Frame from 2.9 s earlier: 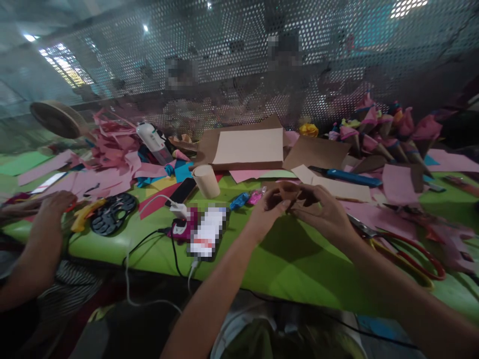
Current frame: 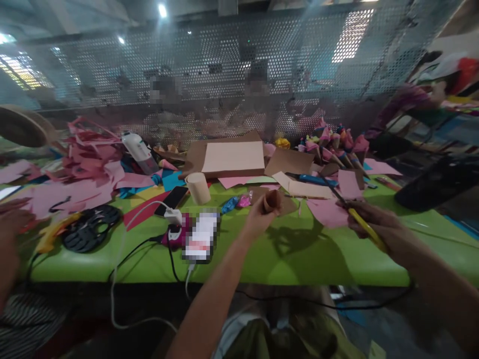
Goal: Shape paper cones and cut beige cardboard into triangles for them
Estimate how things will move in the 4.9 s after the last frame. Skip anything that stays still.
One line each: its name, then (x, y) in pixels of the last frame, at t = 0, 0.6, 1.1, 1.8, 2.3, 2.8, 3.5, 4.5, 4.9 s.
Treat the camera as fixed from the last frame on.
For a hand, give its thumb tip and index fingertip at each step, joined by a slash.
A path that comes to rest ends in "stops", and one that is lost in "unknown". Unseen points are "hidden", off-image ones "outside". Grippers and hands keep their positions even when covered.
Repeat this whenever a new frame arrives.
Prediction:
brown paper cone: (272, 202) (277, 203) (279, 207) (280, 207) (279, 209) (278, 211) stops
yellow and red handled scissors: hidden (313, 221) (312, 224) (312, 225) (317, 226) (319, 227) stops
left hand: (286, 208)/(277, 195) (285, 214)/(281, 201) (283, 218)/(282, 199) (289, 218)/(286, 204) (289, 224)/(287, 208) (291, 230)/(287, 213) (292, 231)/(286, 218) stops

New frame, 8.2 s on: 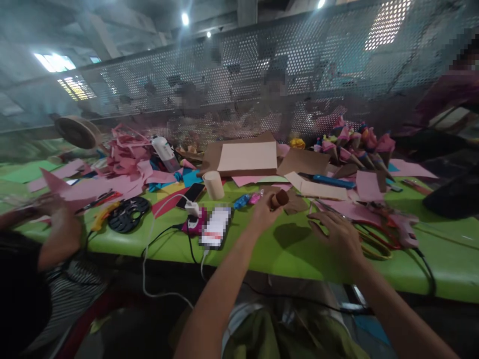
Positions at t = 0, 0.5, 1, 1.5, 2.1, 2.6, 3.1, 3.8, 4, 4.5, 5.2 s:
brown paper cone: (280, 199) (280, 203) (279, 207) (279, 218) (276, 205) (250, 198) stops
left hand: (285, 205)/(282, 199) (287, 208)/(278, 201) (280, 205)/(271, 195) (245, 204)/(244, 194) (244, 202)/(243, 191) (243, 203)/(245, 191) (260, 199)/(260, 192) (254, 200)/(250, 198) (253, 201)/(247, 195) (265, 203)/(268, 197) (270, 209)/(265, 197)
right hand: (311, 220)/(306, 219) (309, 220)/(304, 218) (310, 220)/(305, 216) (299, 230)/(294, 218) (289, 207)/(285, 202) (282, 223)/(277, 225) (277, 229)/(274, 229) (277, 228)/(275, 229) (278, 228)/(275, 229) (291, 191)/(285, 192) (270, 164)/(275, 166)

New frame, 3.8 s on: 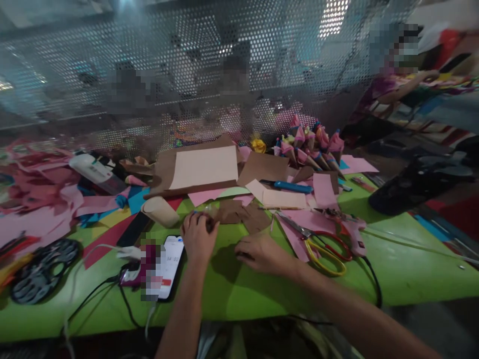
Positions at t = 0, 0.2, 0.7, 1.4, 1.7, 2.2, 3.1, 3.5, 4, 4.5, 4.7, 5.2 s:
beige cardboard sheet: (205, 167) (205, 167) (205, 167) (207, 172) (216, 159) (252, 191) (269, 293) (264, 284) (265, 297) (264, 290) (257, 277) (254, 276)
left hand: (214, 223)/(210, 220) (213, 224)/(206, 218) (225, 226)/(228, 218) (233, 230)/(227, 215) (230, 226)/(225, 211) (233, 224)/(217, 199) (229, 300)/(239, 289) (233, 308)/(240, 307) (232, 307)/(238, 306) (220, 293)/(223, 298) (215, 280)/(218, 286) (219, 289)/(220, 264)
right hand: (240, 256)/(237, 257) (240, 255)/(237, 257) (249, 214)/(244, 213) (233, 173)/(239, 174) (235, 159)/(239, 157) (267, 195)/(274, 196) (298, 250)/(288, 232) (297, 268)/(280, 252) (242, 229)/(238, 213) (263, 239)/(254, 229) (315, 263)/(293, 257) (288, 281)/(284, 263)

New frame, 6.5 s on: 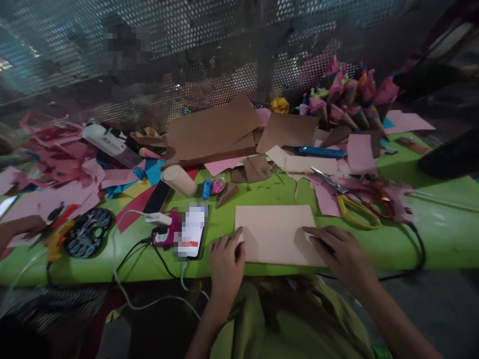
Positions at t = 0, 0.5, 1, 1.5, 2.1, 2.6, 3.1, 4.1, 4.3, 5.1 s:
left hand: (237, 244)/(242, 229) (236, 243)/(241, 228) (237, 243)/(240, 227) (273, 274)/(279, 244) (278, 283)/(284, 249) (280, 277)/(282, 245) (254, 279)/(261, 253) (257, 270)/(268, 254) (268, 282)/(273, 258) (254, 272)/(260, 248)
right hand: (313, 238)/(302, 231) (312, 236)/(301, 229) (312, 234)/(299, 225) (312, 235)/(300, 225) (304, 252)/(293, 233) (291, 279)/(284, 253) (319, 275)/(313, 251) (304, 273)/(294, 254) (300, 272)/(279, 256) (299, 270)/(273, 246)

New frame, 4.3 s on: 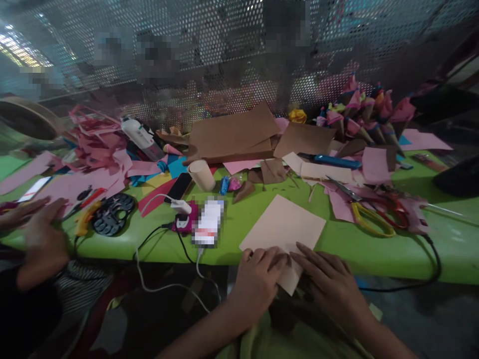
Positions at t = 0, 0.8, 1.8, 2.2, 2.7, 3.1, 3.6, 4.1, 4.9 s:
beige cardboard sheet: (284, 237) (291, 239) (295, 231) (301, 230) (301, 230) (301, 230) (289, 228) (287, 229) (284, 228)
blue utility knife: (336, 162) (336, 162) (336, 162) (336, 162) (336, 162) (336, 162) (336, 162) (336, 162) (327, 157)
left hand: (279, 276)/(285, 254) (267, 263)/(273, 243) (258, 228)/(255, 212) (255, 222)/(253, 211) (267, 222)/(259, 204) (241, 269)/(242, 249) (285, 259)/(293, 235) (291, 257)/(305, 232) (296, 264)/(300, 237)
right hand: (311, 270)/(291, 251) (309, 268)/(286, 242) (303, 260)/(292, 237) (313, 256)/(302, 236) (315, 257)/(305, 238) (312, 255)/(302, 238) (343, 240)/(336, 223) (368, 200)/(360, 189) (337, 152)/(329, 150)

